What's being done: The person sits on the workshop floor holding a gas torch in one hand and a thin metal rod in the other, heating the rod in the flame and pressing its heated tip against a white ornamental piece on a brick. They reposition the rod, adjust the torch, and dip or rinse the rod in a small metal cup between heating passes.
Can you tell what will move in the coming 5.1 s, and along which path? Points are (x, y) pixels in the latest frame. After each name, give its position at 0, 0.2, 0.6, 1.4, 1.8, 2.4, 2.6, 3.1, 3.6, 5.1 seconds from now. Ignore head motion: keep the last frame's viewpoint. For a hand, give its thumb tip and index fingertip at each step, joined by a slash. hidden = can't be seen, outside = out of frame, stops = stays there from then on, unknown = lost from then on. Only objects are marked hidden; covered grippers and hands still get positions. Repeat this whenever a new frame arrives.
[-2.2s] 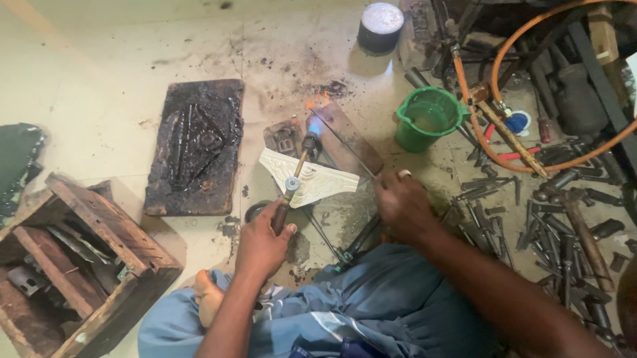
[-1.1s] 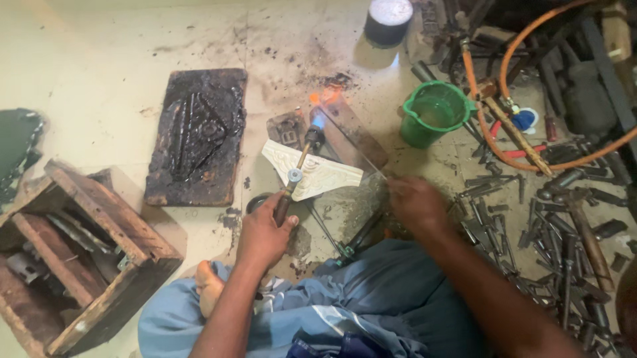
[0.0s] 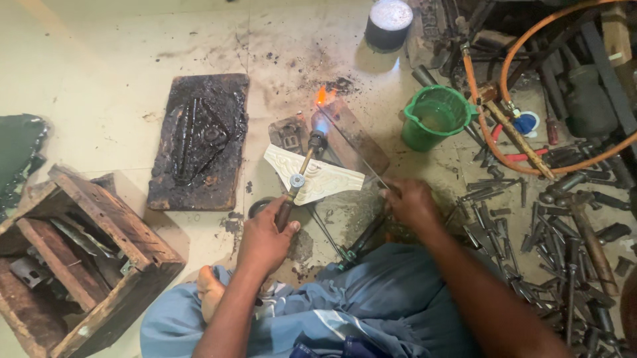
thin metal rod: (353, 147) (344, 137) (352, 142) (351, 140) (328, 117) (354, 145) (362, 153) stops
right hand: (381, 189)/(381, 178) (371, 177)/(370, 175) (383, 178)/(385, 171) (397, 189)/(390, 185) (355, 142)/(351, 139) (389, 185)/(395, 176) (396, 194)/(401, 186) (399, 191)/(401, 199) (393, 193)/(396, 185) (393, 186)/(394, 185)

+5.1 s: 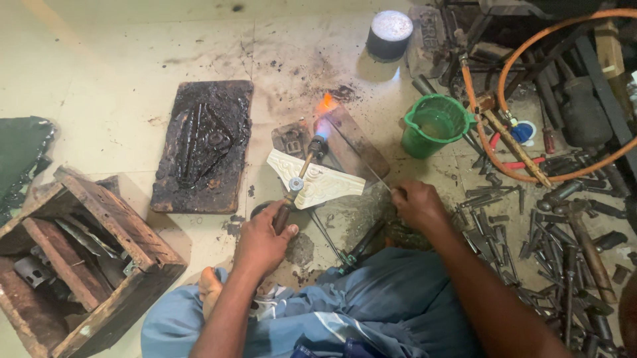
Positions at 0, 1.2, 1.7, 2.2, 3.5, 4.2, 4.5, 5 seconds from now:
gas torch with wooden handle: (296, 184) (278, 240) (272, 248) (268, 243) (263, 248) (265, 238) (268, 238) (270, 237)
thin metal rod: (360, 156) (400, 211) (425, 218) (407, 197) (401, 197) (404, 184) (392, 181) (384, 180)
left hand: (296, 228)/(283, 199) (264, 294)/(254, 248) (255, 303)/(250, 254) (255, 297)/(249, 248) (246, 303)/(242, 257) (251, 296)/(245, 249) (256, 295)/(249, 250) (259, 293)/(252, 244)
right hand: (393, 192)/(394, 191) (458, 246)/(457, 236) (461, 244)/(461, 229) (470, 224)/(465, 223) (479, 225)/(470, 225) (472, 201)/(461, 198) (466, 194)/(453, 195) (459, 193)/(445, 192)

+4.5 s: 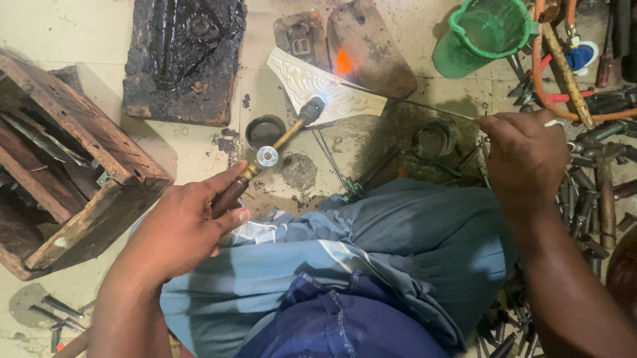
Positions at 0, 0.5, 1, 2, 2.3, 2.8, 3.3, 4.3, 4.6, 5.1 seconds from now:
right hand: (498, 125)/(483, 125) (489, 123)/(473, 121) (490, 120)/(474, 120) stops

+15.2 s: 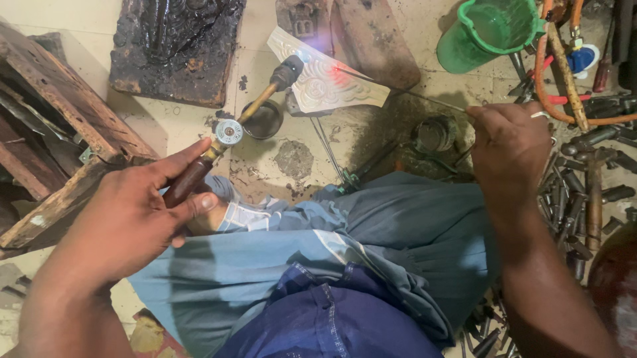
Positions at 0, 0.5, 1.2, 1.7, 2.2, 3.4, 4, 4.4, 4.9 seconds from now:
gas torch with wooden handle: (229, 132) (260, 151) (259, 149) (253, 145) (254, 145) (236, 133) (261, 147) stops
left hand: (215, 205)/(207, 146) (243, 212)/(239, 159) (242, 212)/(238, 160) (238, 210)/(228, 156) (237, 209)/(228, 155) (225, 203)/(217, 146) (245, 211)/(238, 155) stops
right hand: (477, 113)/(475, 117) (482, 116)/(475, 118) (475, 113)/(476, 117) (482, 114)/(472, 116) (478, 114)/(476, 120) (482, 118)/(474, 118) (490, 119)/(477, 120) (484, 118)/(477, 120) (484, 118)/(477, 120)

